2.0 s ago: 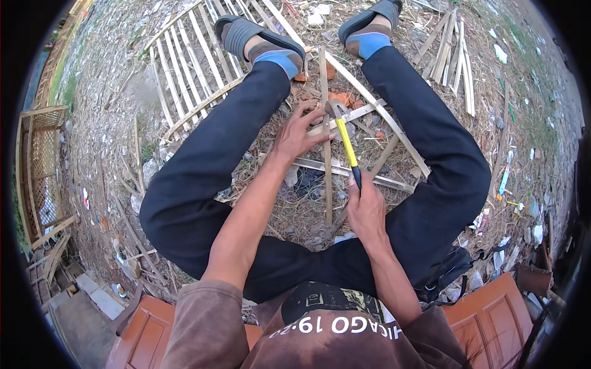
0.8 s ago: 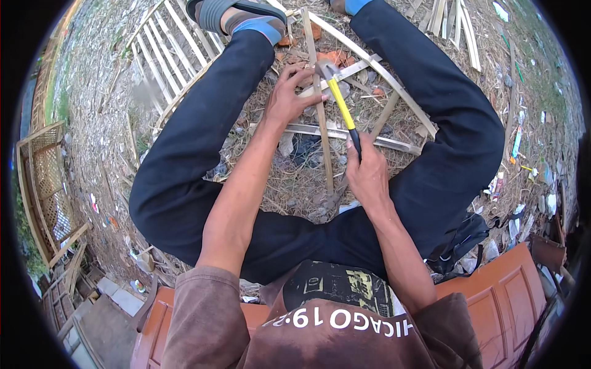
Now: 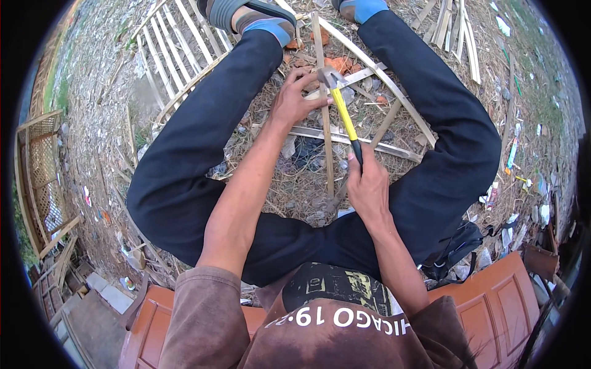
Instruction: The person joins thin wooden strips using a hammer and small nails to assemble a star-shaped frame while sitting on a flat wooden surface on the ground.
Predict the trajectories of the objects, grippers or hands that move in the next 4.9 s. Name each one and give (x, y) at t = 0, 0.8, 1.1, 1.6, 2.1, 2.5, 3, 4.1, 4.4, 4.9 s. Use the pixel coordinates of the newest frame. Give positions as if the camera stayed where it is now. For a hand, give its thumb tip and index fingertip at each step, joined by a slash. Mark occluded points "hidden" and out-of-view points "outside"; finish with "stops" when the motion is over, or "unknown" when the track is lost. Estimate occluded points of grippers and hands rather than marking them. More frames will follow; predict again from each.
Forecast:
claw hammer with yellow and black handle: (344, 115) (365, 114) (360, 114) (346, 123) (365, 118) (351, 122) (354, 122) (351, 125) (352, 129) (357, 121)
star-shaped frame of wooden strips: (356, 108) (360, 111) (364, 112) stops
left hand: (329, 103)/(321, 74) (333, 106)/(325, 75) (336, 107)/(329, 77) (334, 104)/(329, 78) (337, 106)/(328, 79) stops
right hand: (353, 155)/(358, 146) (361, 157)/(365, 154) (358, 158)/(362, 154) (352, 166)/(358, 162) (358, 162)/(365, 153) (354, 163)/(358, 159) (356, 162)/(361, 156) (349, 163)/(357, 164) stops

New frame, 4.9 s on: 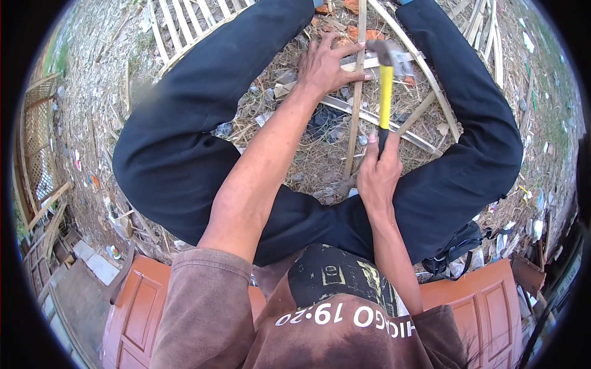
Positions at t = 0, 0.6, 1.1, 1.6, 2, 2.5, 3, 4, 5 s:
claw hammer with yellow and black handle: (385, 97) (376, 103) (376, 99) (418, 119) (392, 103) (373, 101) (413, 101) (391, 93) (367, 125)
star-shaped frame of wooden strips: (388, 94) (389, 94) (389, 93) (387, 93) (386, 94) (388, 93) (379, 87) (345, 80) (311, 24)
left hand: (364, 79)/(359, 47) (361, 79)/(357, 47) (360, 79)/(356, 47) (364, 81)/(358, 48) (363, 81)/(358, 48) (363, 81)/(358, 48) (358, 79)/(341, 51) (319, 68)/(312, 59) (271, 8)/(253, 6)
right hand: (372, 137)/(379, 139) (367, 139)/(374, 141) (366, 139)/(373, 142) (379, 138)/(383, 139) (371, 136)/(377, 138) (366, 134)/(371, 134) (389, 134)/(389, 136) (369, 132)/(365, 129) (347, 168)/(343, 169)

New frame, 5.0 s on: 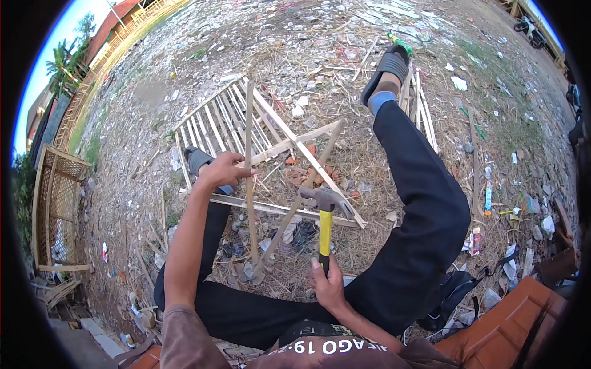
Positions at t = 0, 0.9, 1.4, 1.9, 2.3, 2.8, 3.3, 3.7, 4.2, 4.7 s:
claw hammer with yellow and black handle: (325, 232) (382, 216) (376, 215) (372, 214) (376, 208) (368, 215) (370, 215) (377, 201) (371, 113) (345, 110)
star-shaped frame of wooden strips: (284, 177) (291, 129) (286, 126) (326, 91) (312, 118) (311, 120) (298, 108) (309, 146) (305, 153) (300, 159)
left hand: (260, 172)/(251, 168) (263, 137)/(260, 130) (265, 132)/(263, 125) (277, 125)/(271, 116) (270, 134)/(272, 123) (258, 138)/(261, 127) (262, 140)/(256, 133) (271, 148)/(270, 154) (264, 159)/(273, 160) (257, 167)/(260, 155)
right hand: (316, 261)/(317, 264) (357, 239)/(357, 240) (354, 238)/(354, 238) (351, 238)/(353, 240) (350, 239)/(352, 241) (347, 240)/(350, 243) (345, 240)/(349, 245) (348, 227)/(356, 225) (365, 150)/(379, 142) (356, 147)/(365, 137)

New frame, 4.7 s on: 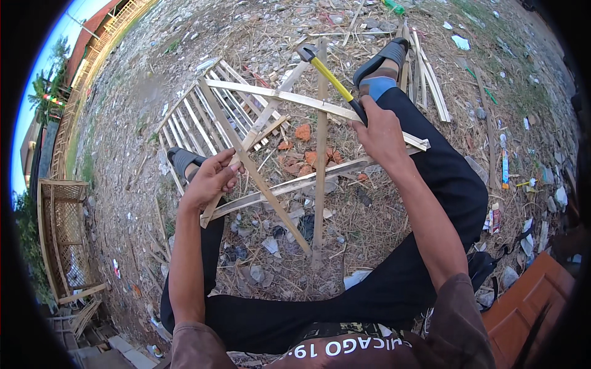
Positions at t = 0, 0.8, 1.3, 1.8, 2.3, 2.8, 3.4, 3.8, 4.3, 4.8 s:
claw hammer with yellow and black handle: (334, 81) (373, 114) (368, 109) (361, 114) (347, 141) (359, 135) (355, 168) (335, 179) (332, 185) (355, 170)
star-shaped frame of wooden strips: (288, 148) (283, 146) (283, 144) (275, 140) (280, 155) (280, 153) (334, 159) (333, 157) (332, 158) (342, 154)
left hand: (238, 164)/(242, 149) (237, 166)/(243, 162) (236, 163)/(241, 161) (233, 163)/(238, 160) (240, 172)/(251, 168) (250, 176)/(268, 175) (310, 181)/(318, 188) (310, 186)/(314, 192) (311, 184)/(316, 189) (316, 179)/(319, 193)
right hand: (353, 124)/(363, 111) (333, 144)/(346, 151) (334, 142)/(351, 146) (339, 148)/(351, 149) (343, 182)/(352, 184) (345, 182)/(353, 184) (360, 204)/(368, 204) (340, 216)/(349, 215) (339, 224)/(344, 219) (356, 208)/(362, 211)

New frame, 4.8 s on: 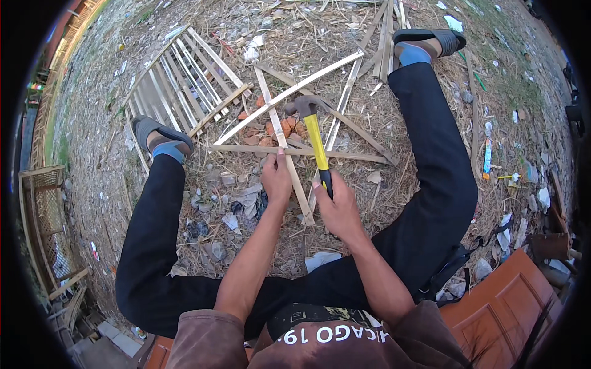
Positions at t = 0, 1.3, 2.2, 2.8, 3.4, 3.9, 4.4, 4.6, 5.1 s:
claw hammer with yellow and black handle: (316, 143) (314, 152) (312, 155) (305, 172) (310, 176) (310, 172) (332, 155) (312, 178) (318, 161)
left hand: (277, 151)/(281, 165) (287, 147)/(294, 166) (284, 163)/(274, 159) (280, 156)/(273, 155) (278, 156)/(269, 152) stops
right hand: (315, 185)/(323, 189) (319, 187)/(327, 188) (317, 188)/(327, 190) (315, 205)/(323, 204) (318, 208)/(327, 209) (317, 207)/(327, 208) (317, 200)/(326, 202) (319, 209)/(326, 208) (316, 203)/(324, 204)

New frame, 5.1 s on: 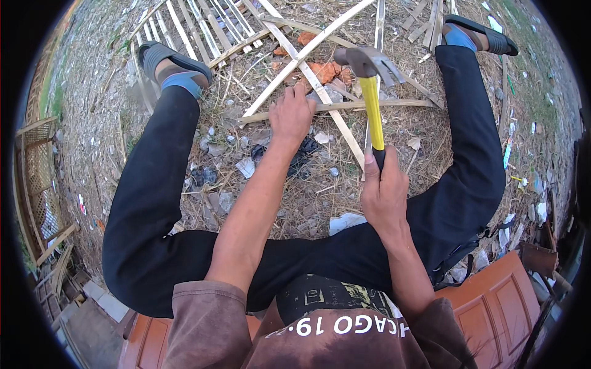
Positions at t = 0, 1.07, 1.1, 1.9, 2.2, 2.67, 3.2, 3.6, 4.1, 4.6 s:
claw hammer with yellow and black handle: (373, 113) (522, 112) (523, 112) (502, 50) outside (456, 5) (522, 25) (458, 91) (312, 127) (377, 75)
star-shaped frame of wooden strips: (340, 74) (358, 10) (361, 7) outside outside outside (375, 1) (359, 42) (318, 59) (327, 61)
left hand: (308, 100)/(300, 96) outside outside outside outside (291, 76)/(276, 69) (260, 25)/(288, 41) (277, 59)/(286, 22) (218, 43)/(248, 17) (231, 5)/outside
right hand: (364, 158)/(371, 161) (495, 139)/(480, 142) (496, 139)/(481, 142) (440, 52)/(450, 44) outside unknown

